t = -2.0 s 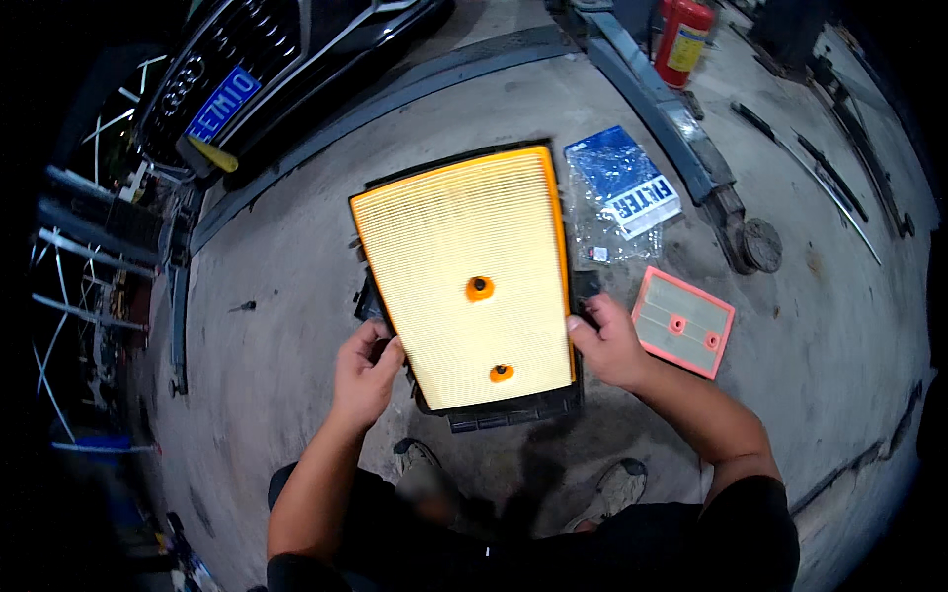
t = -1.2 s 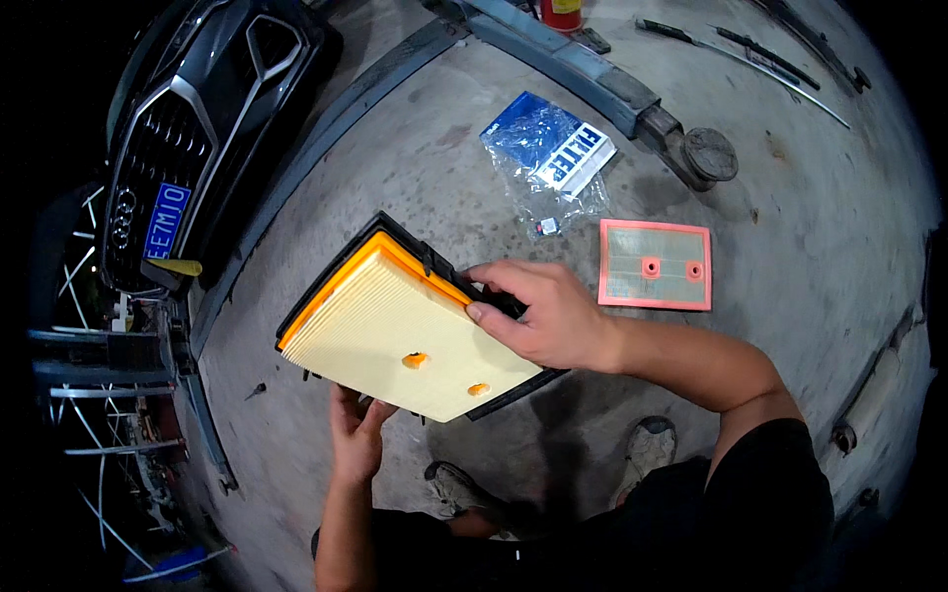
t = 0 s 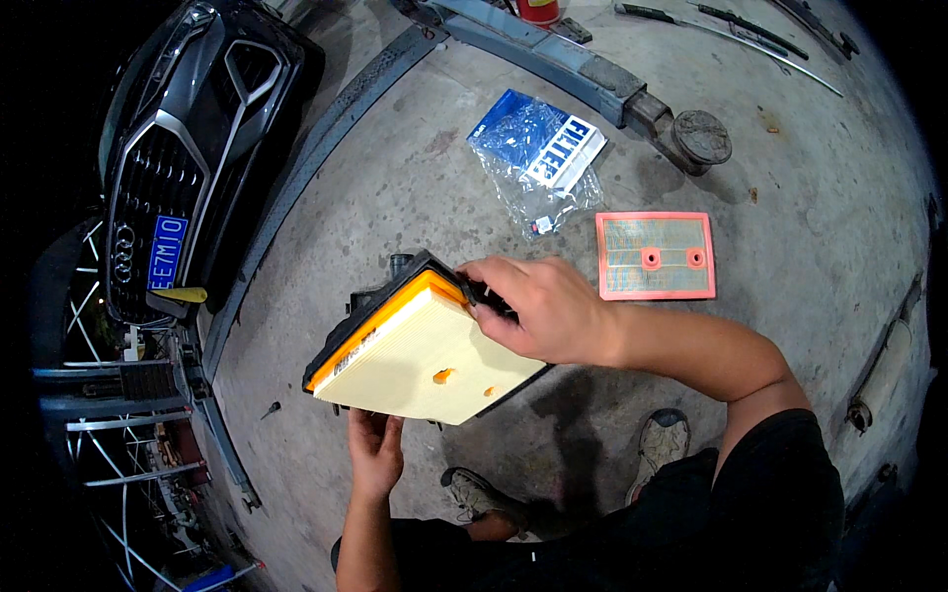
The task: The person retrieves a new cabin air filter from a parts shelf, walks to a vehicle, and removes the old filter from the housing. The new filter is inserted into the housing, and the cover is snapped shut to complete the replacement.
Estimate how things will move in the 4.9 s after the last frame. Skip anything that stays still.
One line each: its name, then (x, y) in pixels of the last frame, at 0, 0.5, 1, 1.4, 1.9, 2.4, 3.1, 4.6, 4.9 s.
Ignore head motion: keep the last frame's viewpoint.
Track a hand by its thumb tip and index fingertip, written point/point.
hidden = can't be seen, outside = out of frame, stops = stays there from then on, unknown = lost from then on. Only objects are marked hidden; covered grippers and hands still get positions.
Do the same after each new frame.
yellow pleated air filter with orange rim: (427, 357) (432, 359) (436, 362) (439, 365) (441, 364) (453, 363) (434, 357) (416, 344) (412, 336)
black ribbed air box half with round outlet: (427, 337) (432, 340) (434, 342) (439, 344) (438, 344) (456, 362) (450, 365) (437, 354) (431, 345)
left hand: (398, 414)/(372, 381) (405, 414)/(378, 383) (401, 416)/(377, 384) (405, 419)/(378, 385) (404, 420)/(376, 386) (392, 406)/(397, 398) (374, 399)/(389, 402) (366, 396)/(372, 395) (371, 397)/(371, 387)
right hand: (480, 310)/(469, 272) (489, 309)/(461, 262) (487, 311)/(474, 278) (480, 303)/(477, 278) (483, 290)/(482, 270) (488, 268)/(483, 257) (489, 312)/(467, 254) (495, 335)/(465, 282) (491, 320)/(467, 278)

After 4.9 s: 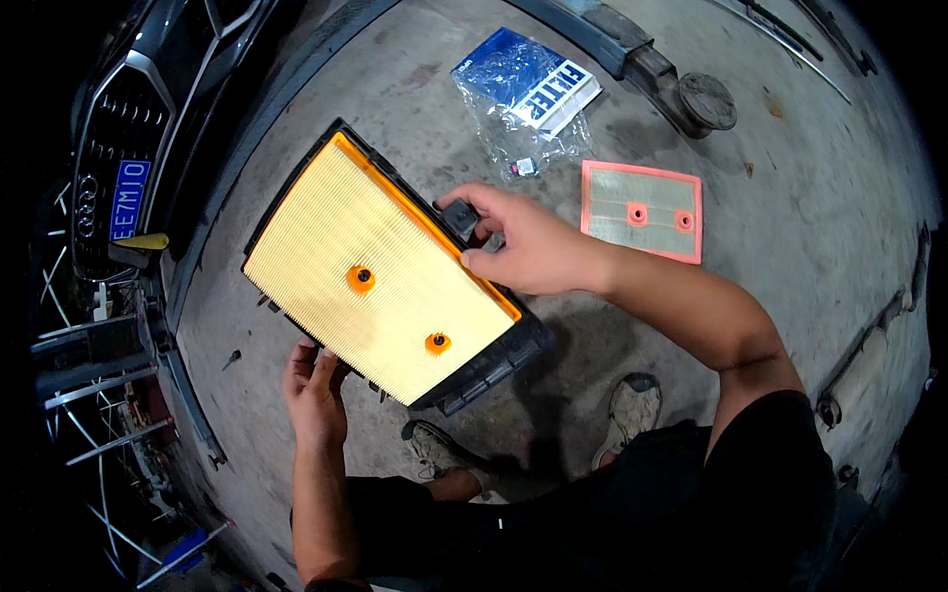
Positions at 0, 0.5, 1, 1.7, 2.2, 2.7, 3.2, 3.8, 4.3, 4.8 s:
yellow pleated air filter with orange rim: (370, 277) (379, 284) (382, 285) (399, 286) (401, 287) (417, 300) (418, 302) (421, 286) (464, 208) (476, 181)
black ribbed air box half with round outlet: (391, 287) (398, 281) (401, 277) (410, 278) (421, 292) (423, 294) (425, 294) (432, 293) (480, 230) (487, 212)
black air box cover with long intake tube: (337, 241) (337, 241) (337, 241) (337, 241) (337, 241) (337, 241) (337, 241) (337, 241) (337, 241) (348, 272)
left hand: (325, 346)/(326, 334) (343, 356)/(335, 333) (350, 361)/(334, 331) (362, 363)/(343, 333) (360, 359)/(356, 345) (369, 366)/(363, 356) (368, 368)/(361, 354) (373, 356)/(371, 341) (336, 281)/(342, 279) (368, 310)/(377, 313)
right hand: (462, 260)/(437, 211) (457, 244)/(457, 218) (458, 243)/(470, 225) (460, 228)/(473, 221) (457, 213)/(447, 199) (462, 206)/(478, 201) (469, 210)/(489, 201) (500, 201)/(479, 179) (556, 240)/(537, 229) (578, 233)/(558, 219)

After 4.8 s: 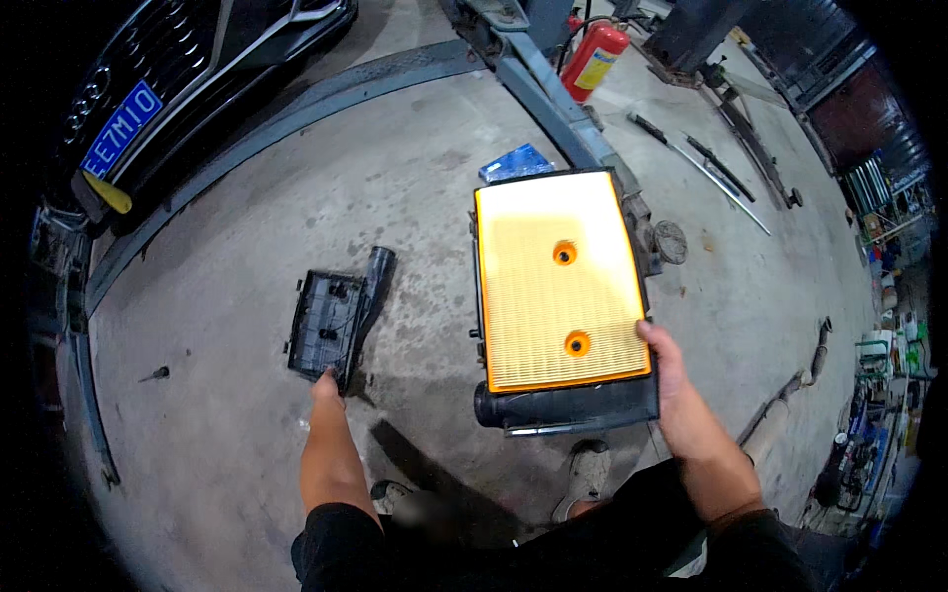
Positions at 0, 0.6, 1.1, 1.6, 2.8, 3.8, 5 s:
yellow pleated air filter with orange rim: (563, 281) (531, 285) (556, 287) (523, 293) hidden hidden hidden
black ribbed air box half with round outlet: (566, 303) (536, 304) (568, 298) (540, 299) (480, 342) (546, 416) (555, 425)
black air box cover with long intake tube: (332, 323) (338, 273) (570, 317) (475, 372) (488, 414) (468, 346) (505, 378)
left hand: (326, 366)/(332, 371) (269, 348)/(253, 350) (333, 374)/(324, 343) (363, 374)/(355, 342) (384, 358)/(394, 333) (435, 372)/(453, 337) (502, 513)/(411, 374)
right hand: (636, 325)/(608, 316) (583, 331)/(583, 302) (599, 351)/(608, 306) (575, 370)/(582, 307) (557, 420)/(519, 405) (612, 419)/(587, 347) (608, 412)/(595, 324)

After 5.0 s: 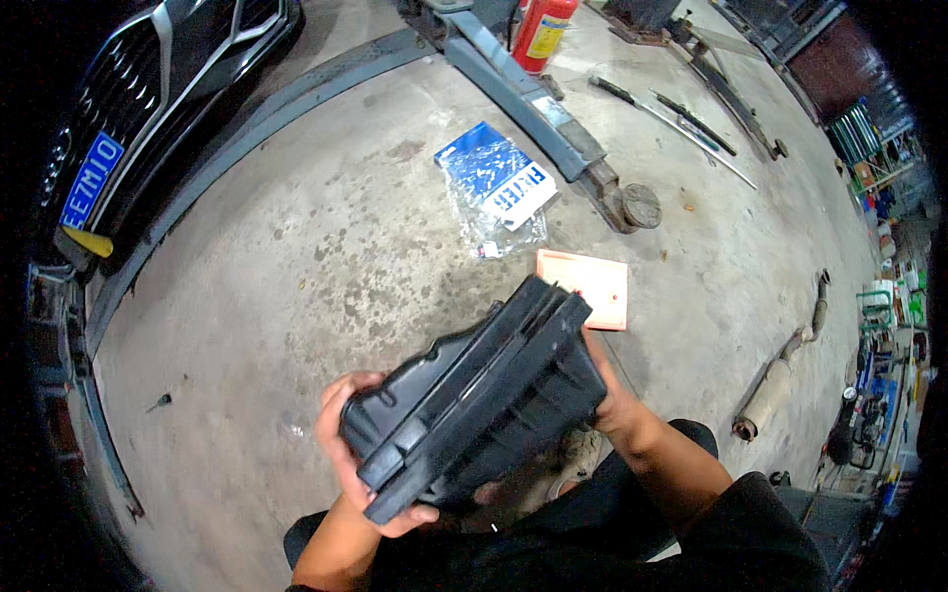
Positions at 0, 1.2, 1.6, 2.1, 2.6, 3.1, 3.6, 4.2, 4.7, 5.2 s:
yellow pleated air filter with orange rim: hidden (499, 360) (468, 400) (444, 413) (457, 419) (461, 424) hidden hidden hidden hidden
black ribbed air box half with round outlet: (496, 422) (438, 418) (432, 439) (428, 455) (436, 459) (437, 464) (451, 434) (448, 408) (502, 480) (504, 475)
black air box cover with long intake tube: (437, 377) (429, 341) (430, 366) (429, 368) (432, 365) (432, 366) (453, 362) (411, 334) (484, 396) (484, 392)
left hand: (439, 515)/(341, 382) (278, 404)/(314, 339) (270, 384)/(337, 331) (276, 375)/(341, 343) (284, 365)/(346, 332) (307, 364)/(349, 327) (301, 413)/(357, 338) (361, 422)/(351, 374) (345, 381)/(359, 371) (359, 404)/(376, 384)
right hand: (558, 403)/(550, 305) (500, 451)/(521, 331) (512, 431)/(505, 359) (514, 437)/(494, 371) (523, 440)/(505, 374) (523, 442)/(509, 378) (536, 413)/(540, 344) (558, 388)/(544, 325) (654, 350)/(556, 360) (640, 329)/(556, 360)

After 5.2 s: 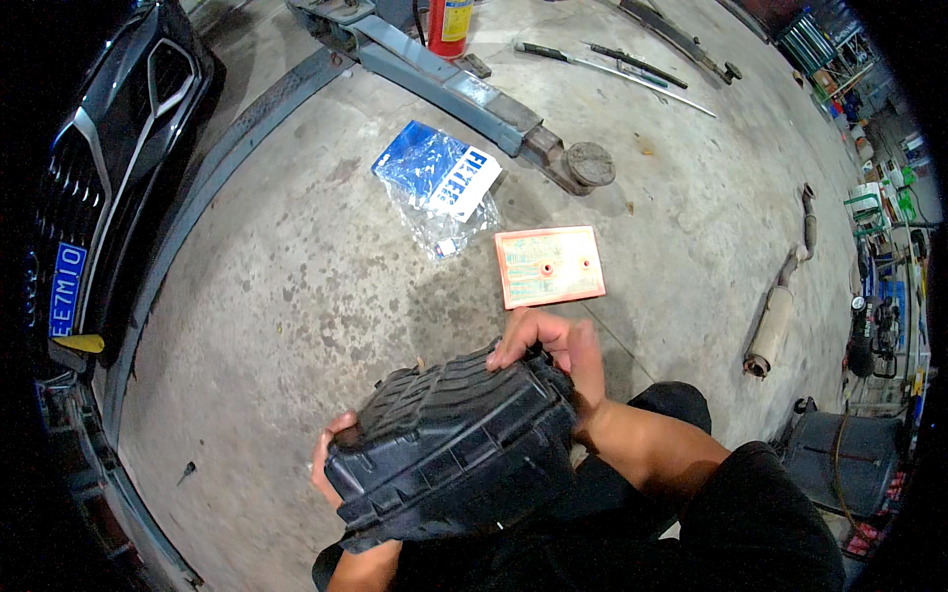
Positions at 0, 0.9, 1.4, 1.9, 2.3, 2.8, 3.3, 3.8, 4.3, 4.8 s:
black ribbed air box half with round outlet: (474, 488) (338, 465) (325, 502) (337, 467) (398, 490) (426, 425) (443, 426) (474, 462) (572, 391) (641, 425)
black air box cover with long intake tube: (437, 410) (329, 384) (303, 423) (320, 386) (349, 421) (365, 362) (403, 382) (442, 422) (560, 334) (637, 372)
left hand: (332, 442)/(346, 419) (213, 476)/(221, 407) (195, 464)/(205, 391) (218, 471)/(228, 393) (307, 496)/(281, 405) (388, 498)/(327, 411) (438, 442)/(334, 374) (474, 475)/(423, 388) (538, 396)/(514, 295) (622, 423)/(625, 349)
right hand: (578, 316)/(503, 363) (479, 483)/(461, 358) (467, 482)/(454, 386) (457, 483)/(448, 358) (449, 529)/(468, 340) (456, 478)/(489, 319) (472, 436)/(468, 335) (490, 479)/(453, 376) (638, 395)/(626, 276) (673, 431)/(703, 343)

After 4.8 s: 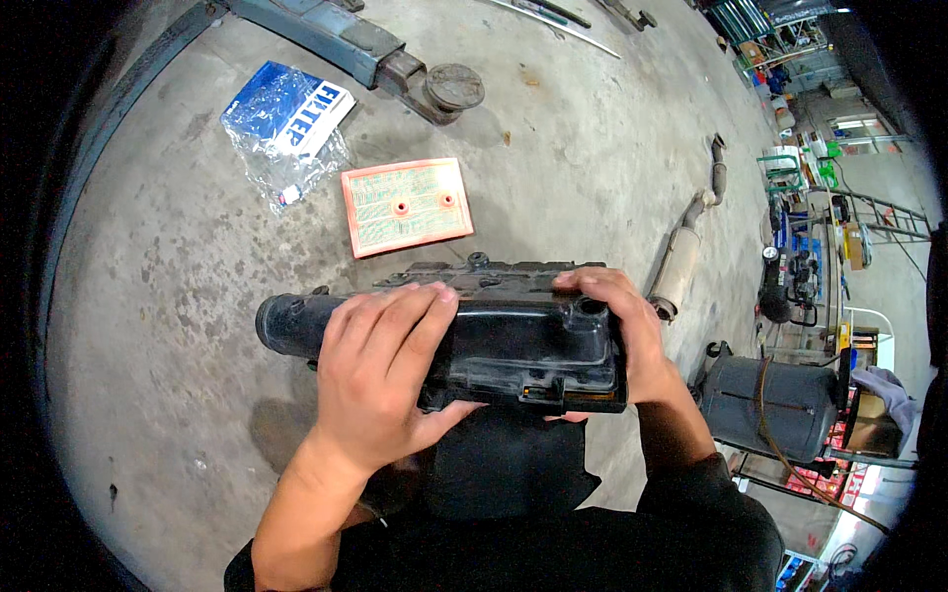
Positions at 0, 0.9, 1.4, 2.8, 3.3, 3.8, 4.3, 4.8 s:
black ribbed air box half with round outlet: (496, 404) (508, 424) (507, 418) (467, 394) (460, 394) (152, 237) (212, 295) (208, 364)
black air box cover with long intake tube: (481, 329) (513, 318) (505, 325) (460, 327) (459, 326) outside outside (146, 317)
left hand: (473, 398)/(452, 296) (460, 416)/(438, 350) (467, 417)/(442, 318) (416, 405)/(420, 309) (418, 401)/(416, 309) (118, 440)/(76, 331) (246, 491)/(136, 367) (238, 450)/(104, 377)
right hand: (552, 404)/(580, 282) (576, 460)/(624, 316) (569, 423)/(593, 320) (489, 391)/(463, 306) (487, 384)/(457, 306) (355, 208)/outside (350, 182)/(300, 195) (313, 205)/(366, 47)

